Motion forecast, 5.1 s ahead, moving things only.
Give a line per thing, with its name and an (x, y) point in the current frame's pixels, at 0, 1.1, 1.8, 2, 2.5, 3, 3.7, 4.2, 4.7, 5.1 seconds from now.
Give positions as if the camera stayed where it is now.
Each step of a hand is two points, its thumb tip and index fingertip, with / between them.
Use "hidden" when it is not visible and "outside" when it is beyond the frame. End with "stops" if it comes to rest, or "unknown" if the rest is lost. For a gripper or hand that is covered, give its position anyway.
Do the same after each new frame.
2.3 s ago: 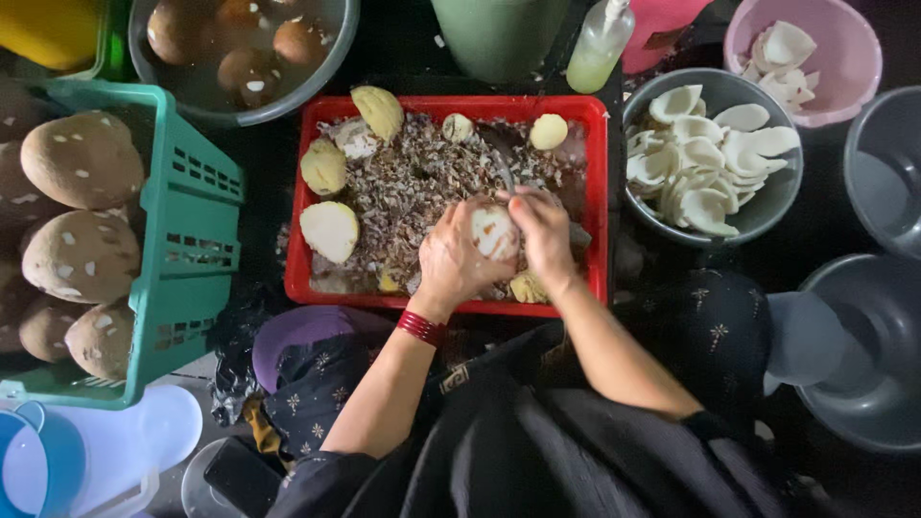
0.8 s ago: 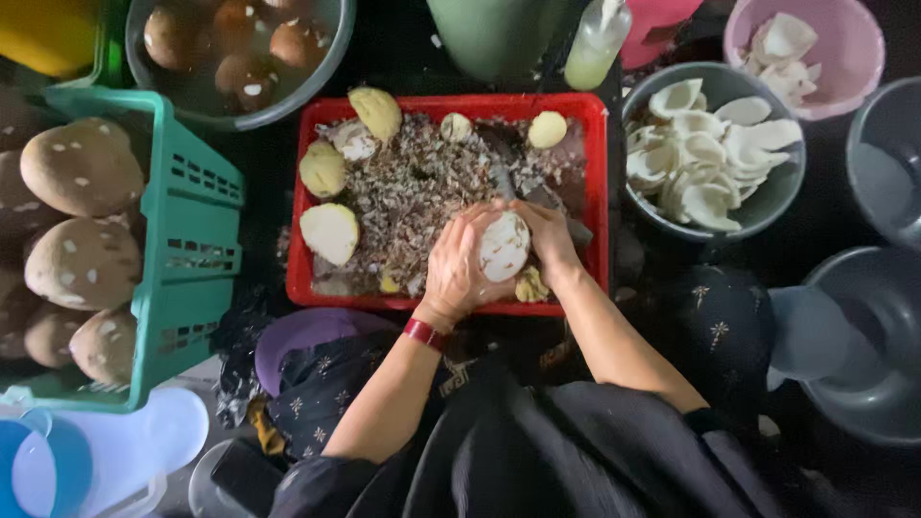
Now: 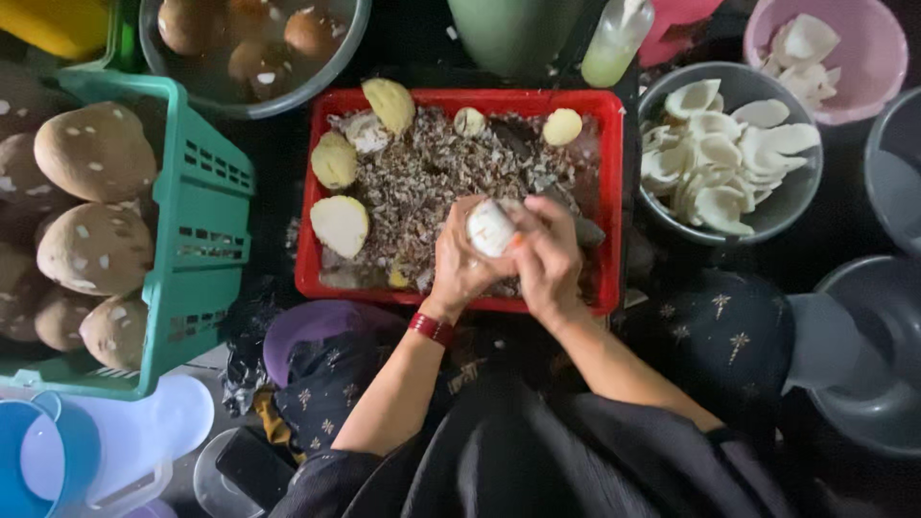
peeled white coconut: (492, 229) (439, 212) (446, 176) (424, 183) (419, 186) (118, 259) outside outside outside outside
large knife with taped handle: (544, 177) (544, 177) (561, 148) (515, 186) (560, 194) (224, 245) (115, 376) (226, 253) (380, 160) (473, 176)
left hand: (530, 255)/(488, 200) (383, 207)/(432, 179) (391, 178)/(443, 153) (372, 183)/(420, 155) (368, 180)/(408, 160) (5, 321)/(93, 223) outside outside outside outside
right hand: (522, 230)/(522, 208) (563, 236)/(562, 188) (572, 207)/(565, 194) (523, 245)/(520, 232) (484, 246)/(499, 221) (274, 298)/(262, 251) (152, 394)/(136, 364) (250, 299)/(265, 285) (386, 213)/(394, 206) (479, 211)/(475, 217)

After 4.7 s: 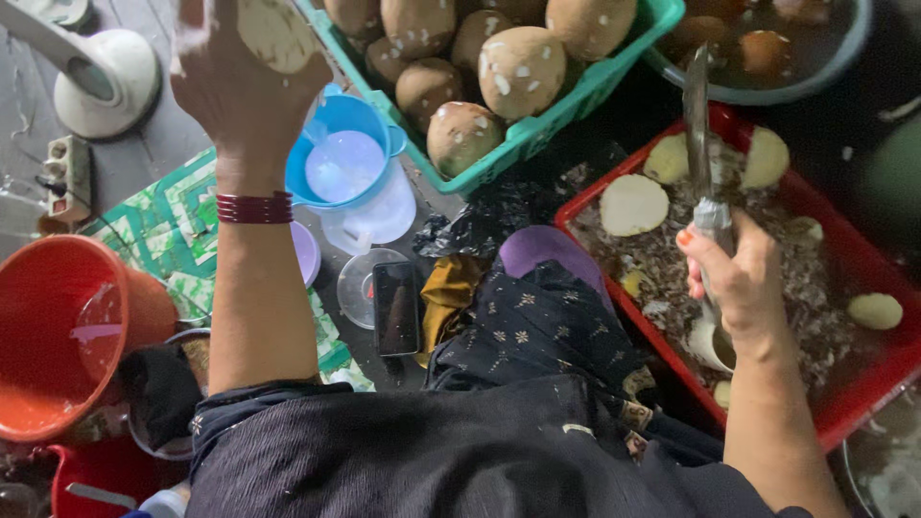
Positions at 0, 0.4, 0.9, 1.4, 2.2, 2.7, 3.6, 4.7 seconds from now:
peeled white coconut: (266, 32) (295, 73) (705, 218) (715, 257) (711, 249) (705, 263) (726, 297) (670, 287)
large knife with taped handle: (705, 190) (731, 265) (757, 293) (742, 295) (785, 335) (728, 292) hidden hidden
left hand: (308, 65)/outside (303, 47)/(223, 27) (666, 180)/(724, 187) (683, 210)/(734, 227) (710, 257)/(718, 201) (701, 276)/(694, 217) (719, 294)/(739, 250) (618, 273)/(648, 266)
right hand: (686, 234)/(691, 234) (719, 296)/(703, 295) (736, 335)/(722, 336) (711, 331)/(716, 314) (767, 393)/(764, 391) (711, 331)/(743, 333) (768, 338)/(785, 276) (726, 315)/(726, 258)

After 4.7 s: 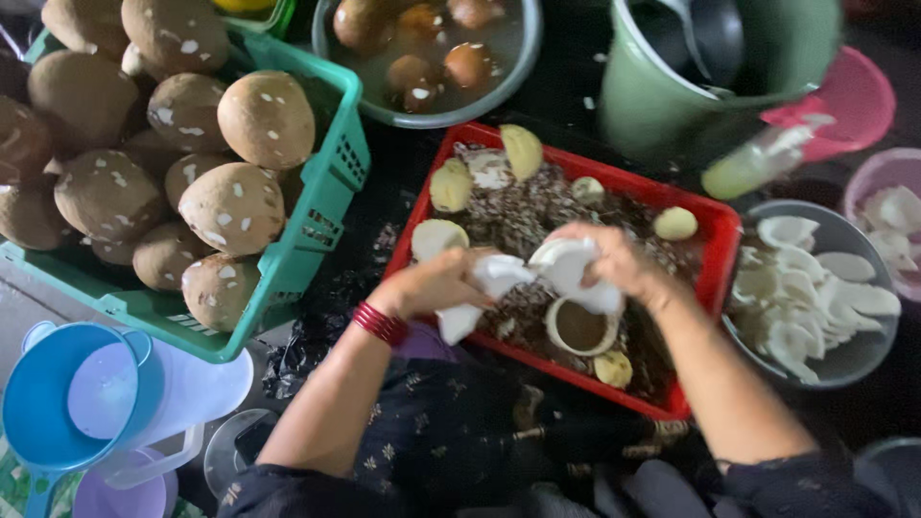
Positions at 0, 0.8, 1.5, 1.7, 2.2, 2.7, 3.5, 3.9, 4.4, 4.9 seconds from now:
peeled white coconut: (532, 276) (470, 93) (594, 153) (722, 242) (784, 275) stops
black smartphone: (259, 443) (259, 443) (259, 443) (259, 443) (259, 443) (259, 443) (258, 484) outside hidden hidden
left hand: (480, 294)/(499, 275) (429, 102)/(435, 108) (569, 160)/(560, 150) (688, 226)/(673, 207) (608, 240)/(604, 177) (434, 382)/(425, 366) (319, 496)/(202, 490) outside (494, 332)/(479, 259) (535, 196)/(530, 156)
right hand: (582, 280)/(555, 233) (486, 68)/(502, 40) (632, 166)/(622, 149) (740, 250)/(713, 228) (870, 258)/(824, 233) (622, 299)/(600, 289) (616, 258)/(596, 259) (649, 225)/(620, 228) (637, 318)/(634, 296) (613, 347)/(622, 299)

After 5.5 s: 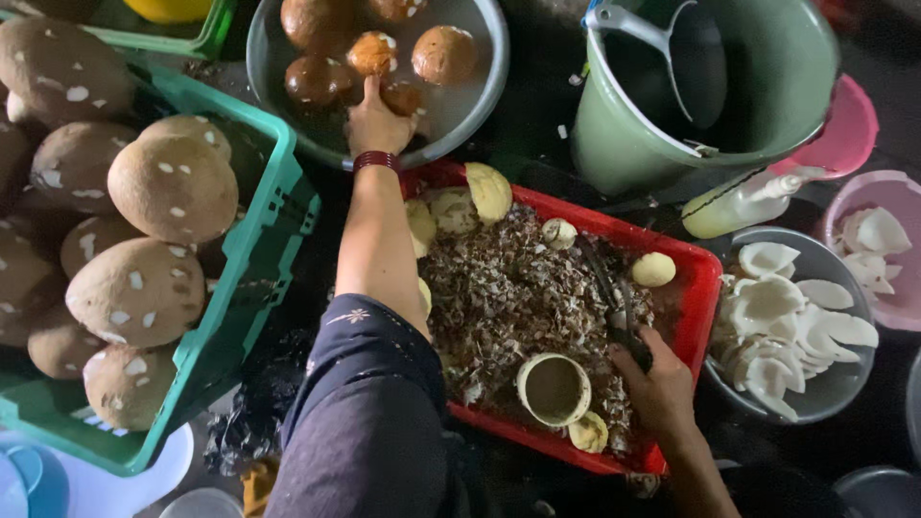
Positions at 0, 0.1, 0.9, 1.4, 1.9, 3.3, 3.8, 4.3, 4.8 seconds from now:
dark metal peeler: (622, 328) (627, 330) (640, 325) (580, 347) (524, 368) hidden hidden (594, 341) (538, 370)
wet brown coconut: (399, 101) (407, 95) (534, 316) (540, 345) (529, 346) (550, 350) (553, 355) (546, 351) (532, 342)
left hand: (419, 118)/(384, 67) (430, 110)/(387, 53) (545, 379)/(518, 279) (559, 400)/(534, 303) (570, 374)/(551, 311) (557, 402)/(548, 318) (564, 408)/(567, 328) (561, 397)/(552, 317) (562, 379)/(553, 309)
right hand: (615, 352)/(630, 330) (616, 347)/(624, 329) (618, 326)/(598, 309) (573, 352)/(567, 346) (546, 355)/(549, 346) (571, 324)/(559, 311) (572, 314)/(549, 316) (573, 327)/(565, 313) (554, 350)/(556, 333)

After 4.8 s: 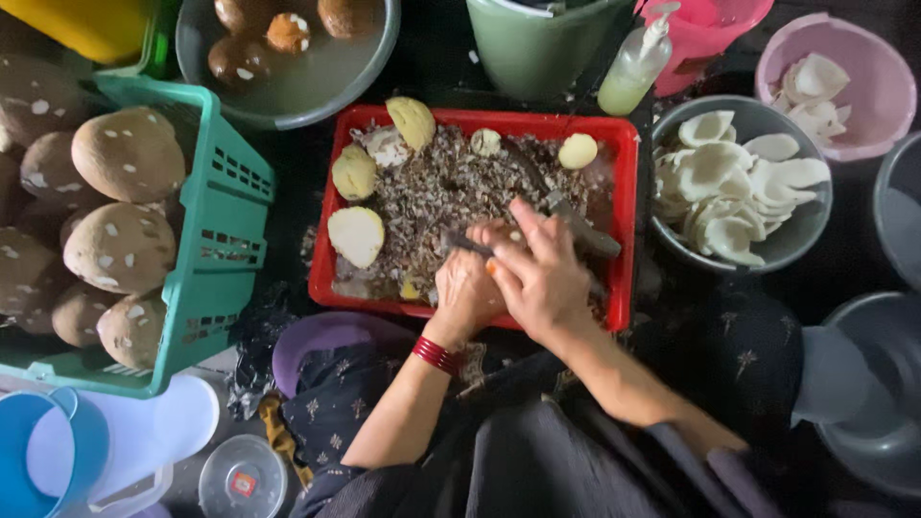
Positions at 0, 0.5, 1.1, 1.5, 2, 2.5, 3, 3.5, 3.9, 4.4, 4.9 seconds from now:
dark metal peeler: (475, 248) (516, 213) hidden hidden hidden (469, 258) (496, 230) (475, 252) (478, 252) (483, 251) hidden
wet brown coconut: (498, 256) (516, 260) (511, 255) (514, 256) (507, 254) (496, 256) (496, 251) (497, 255) (498, 254) (499, 250) (511, 251)
right hand: (506, 247)/(506, 232) (525, 230)/(516, 227) (519, 222)/(509, 224) (529, 211)/(513, 218) (528, 227)/(518, 225) (508, 257)/(508, 249) (513, 262)/(509, 245) (502, 258)/(502, 240) (514, 253)/(510, 230) (509, 248)/(510, 229) (511, 214)/(500, 217)

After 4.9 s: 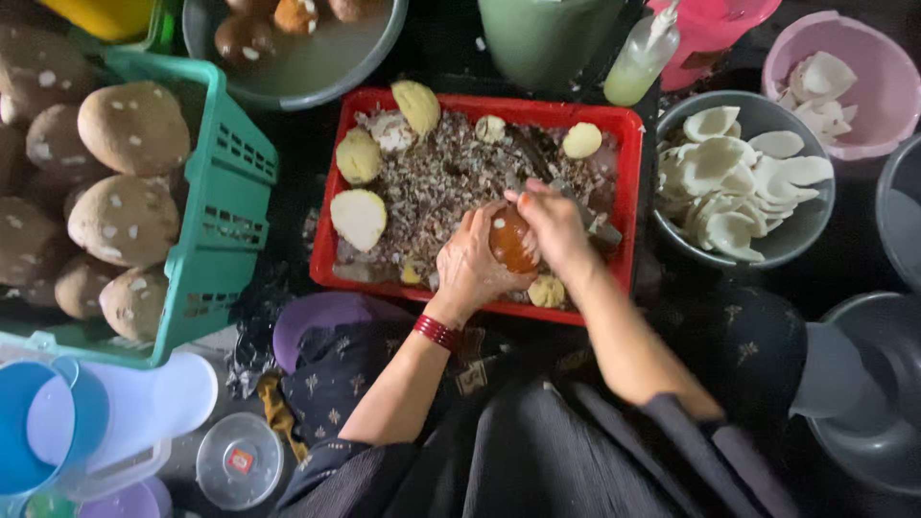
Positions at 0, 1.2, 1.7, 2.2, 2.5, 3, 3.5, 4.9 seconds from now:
right hand: (513, 202)/(502, 205) (517, 219)/(515, 207) (529, 201)/(511, 215) (518, 192)/(500, 193) (523, 237)/(520, 220) (521, 218)/(514, 222) (516, 210)/(507, 212) (512, 217)/(507, 210)

